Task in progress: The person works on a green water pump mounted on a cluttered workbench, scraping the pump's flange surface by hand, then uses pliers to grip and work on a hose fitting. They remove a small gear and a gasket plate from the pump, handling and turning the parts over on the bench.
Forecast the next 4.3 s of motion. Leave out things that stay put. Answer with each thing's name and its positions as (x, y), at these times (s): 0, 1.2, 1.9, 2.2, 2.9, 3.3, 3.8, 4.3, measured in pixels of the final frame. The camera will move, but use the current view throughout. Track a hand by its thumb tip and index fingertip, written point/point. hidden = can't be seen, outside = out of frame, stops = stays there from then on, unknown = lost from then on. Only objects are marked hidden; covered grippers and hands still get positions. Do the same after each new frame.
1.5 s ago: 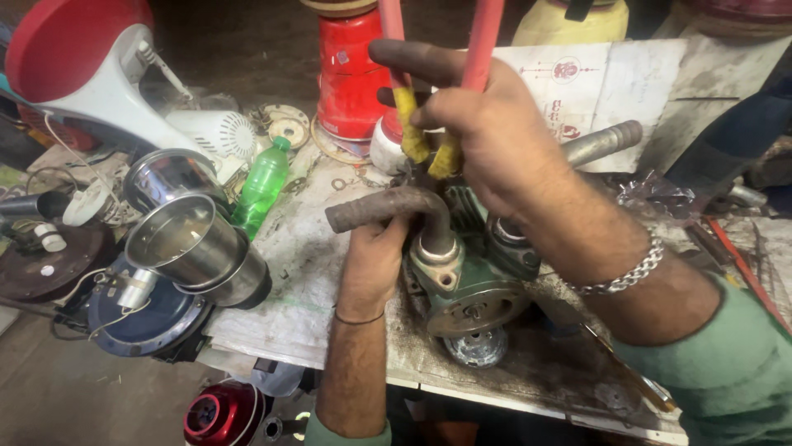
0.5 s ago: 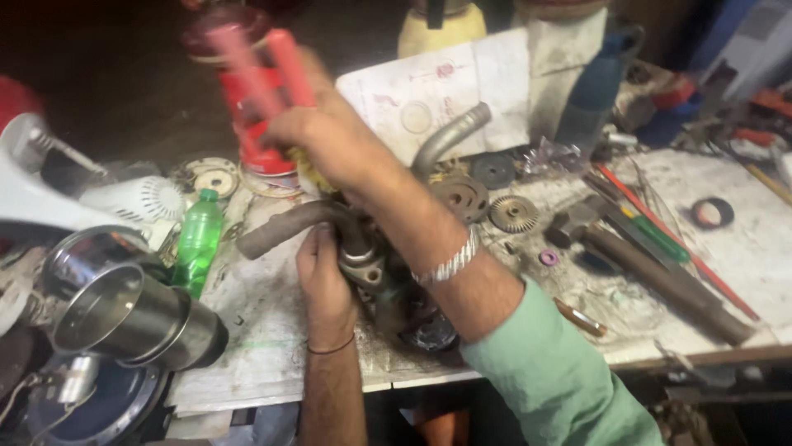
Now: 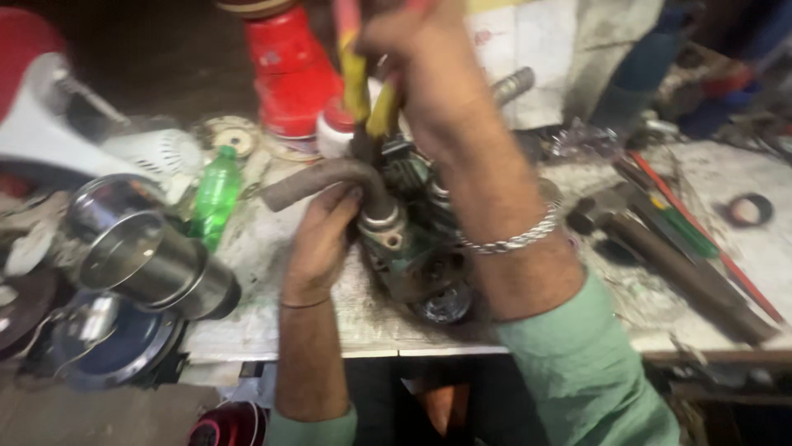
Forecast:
red and yellow handled pliers: (371, 93) (525, 233) (508, 226) stops
left hand: (356, 197)/(372, 179) (367, 203)/(358, 147) (367, 201)/(356, 145) (368, 202)/(366, 153) (374, 193)/(370, 147) (369, 185)/(361, 143) (366, 185)/(364, 149) (373, 183)/(366, 146)
right hand: (378, 42)/outside (550, 289)/(512, 263) (482, 291)/(480, 246) (357, 227)/(378, 147) (369, 205)/(376, 158) stops

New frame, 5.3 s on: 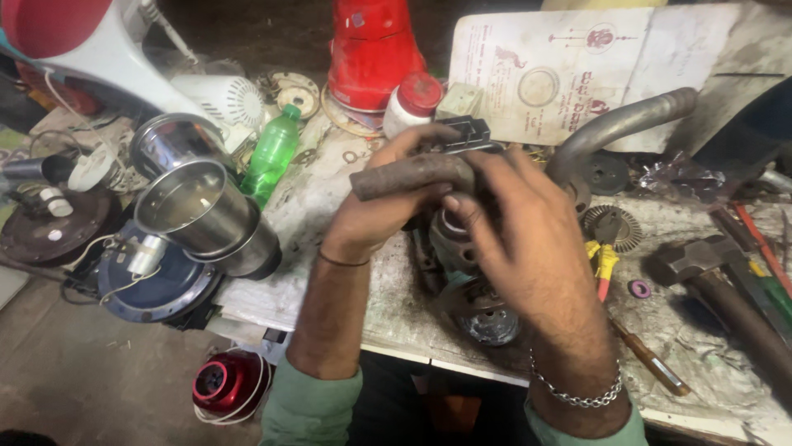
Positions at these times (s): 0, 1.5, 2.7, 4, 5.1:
short rusty bent pipe with flange: (439, 168) (430, 166) (722, 220) (702, 273) (600, 254)
brown oval gasket plate: hidden hidden (661, 261) (516, 269) (455, 302)
left hand: (451, 184)/(452, 139) (385, 250)/(373, 234) (384, 254)/(370, 239) (490, 290)/(506, 213) (458, 320)/(460, 269)
right hand: (454, 201)/(467, 157) (388, 188)/(401, 178) outside/(751, 226) outside/(767, 268) (610, 238)/(610, 224)

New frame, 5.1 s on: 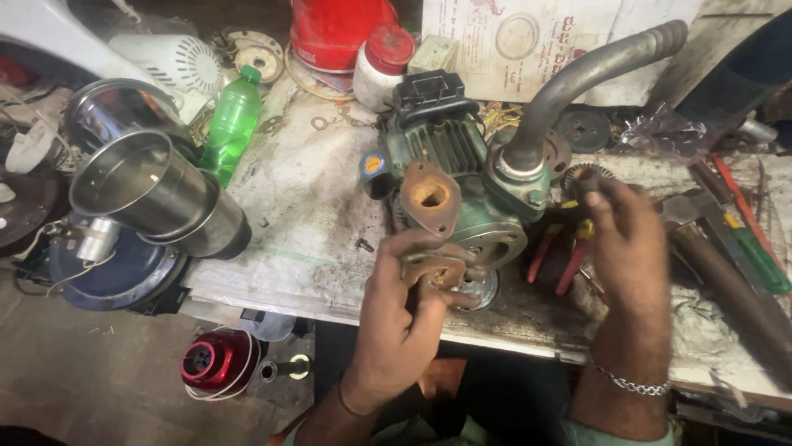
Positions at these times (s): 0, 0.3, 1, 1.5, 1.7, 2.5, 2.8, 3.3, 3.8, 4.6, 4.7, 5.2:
short rusty bent pipe with flange: (579, 213) (617, 214) stops
brown oval gasket plate: (433, 270) (500, 268) (529, 245) (535, 238) (532, 236) (530, 242) (538, 248) (547, 250) (529, 250) (548, 248) (560, 256) (601, 273)
left hand: (436, 288)/(437, 236) (491, 291)/(509, 250) (513, 257)/(517, 219) (527, 269)/(524, 215) (521, 268)/(519, 215) (517, 272)/(521, 224) (521, 281)/(522, 228) (537, 284)/(530, 229) (515, 259)/(487, 215) (552, 267)/(532, 234) (558, 270)/(550, 242) (599, 267)/(600, 241)
right hand: (590, 197)/(590, 183) (642, 216)/(661, 188) (552, 233)/(551, 230) (537, 240)/(547, 220) (538, 234)/(550, 219) (537, 235)/(542, 232) (534, 246)/(552, 218) (565, 236)/(564, 218) (553, 246)/(554, 222) (567, 254)/(580, 213) (572, 272)/(580, 229) (614, 264)/(612, 250)

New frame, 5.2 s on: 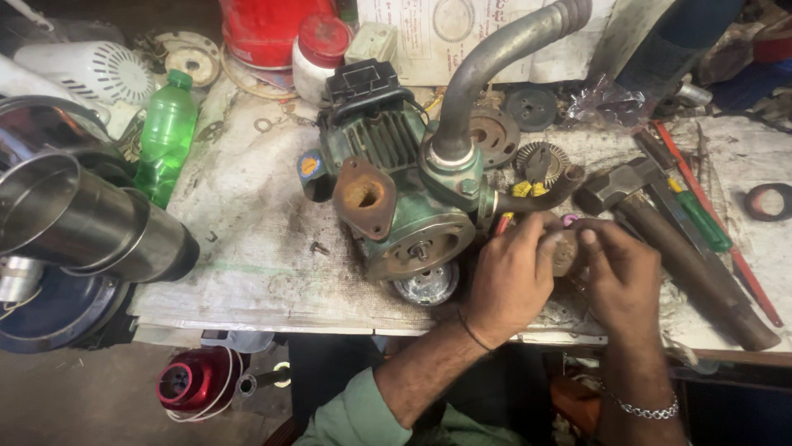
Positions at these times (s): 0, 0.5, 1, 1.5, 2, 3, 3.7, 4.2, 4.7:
brown oval gasket plate: (561, 249) (560, 231) (553, 226) (564, 227) (564, 228) (559, 227) (567, 237) (597, 206) (622, 179)
left hand: (557, 244)/(555, 218) (548, 237)/(535, 204) (542, 229)/(528, 201) (552, 234)/(542, 202) (557, 236)/(555, 213) (557, 238)/(546, 206) (569, 241)/(561, 213) (542, 234)/(523, 189) (537, 233)/(514, 186)
right hand: (574, 238)/(571, 225) (575, 232)/(581, 206) (579, 226)/(576, 202) (592, 221)/(590, 195) (569, 237)/(583, 206) (573, 239)/(576, 210) (589, 243)/(589, 205) (663, 220)/(674, 215) (633, 222)/(644, 215)

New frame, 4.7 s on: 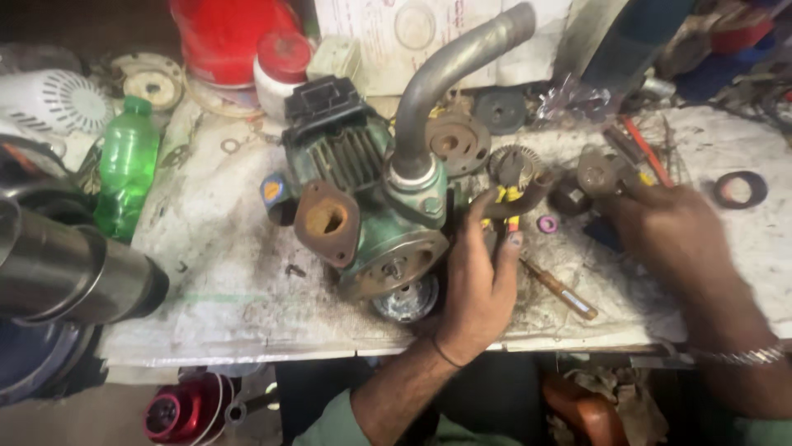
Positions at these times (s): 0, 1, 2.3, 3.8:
brown oval gasket plate: (598, 173) (550, 236) hidden (565, 204)
left hand: (516, 236)/(490, 190) (529, 244)/(524, 207) (486, 244)/(484, 218) (527, 263)/(501, 209)
right hand: (612, 216)/(622, 208) (584, 268)/(589, 225) (602, 217)/(595, 214) (605, 242)/(611, 237)

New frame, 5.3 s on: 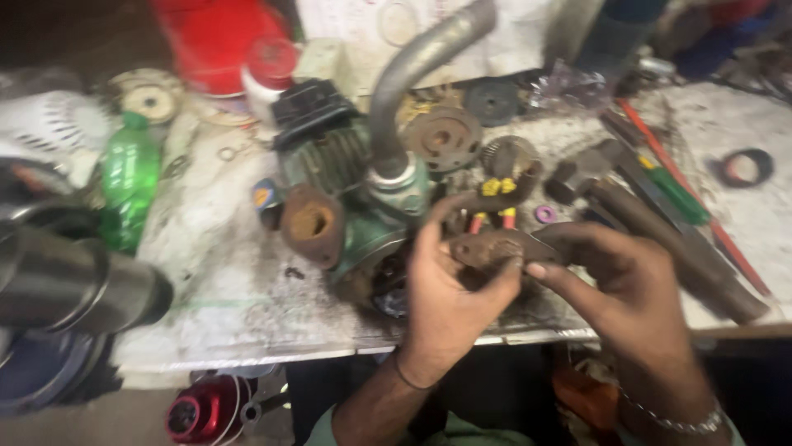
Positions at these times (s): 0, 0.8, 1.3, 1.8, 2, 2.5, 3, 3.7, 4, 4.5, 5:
brown oval gasket plate: (501, 250) (515, 247) (525, 232) (532, 236) (530, 235) (530, 238) (537, 240) (515, 237) (516, 236) (516, 240) (510, 238)
left hand: (517, 265)/(477, 196) (527, 255)/(523, 228) (536, 241)/(531, 199) (538, 244)/(524, 205) (541, 243)/(522, 198) (535, 245)/(524, 201) (527, 250)/(529, 191) (517, 248)/(508, 193) (523, 247)/(508, 200) (523, 252)/(508, 205) (521, 248)/(506, 216)
right hand: (536, 275)/(539, 242) (546, 259)/(543, 229) (558, 235)/(559, 210) (565, 237)/(565, 213) (567, 237)/(564, 212) (562, 240)/(554, 217) (557, 241)/(549, 216) (548, 240)/(542, 218) (553, 239)/(546, 217) (554, 240)/(551, 218) (547, 240)/(543, 216)

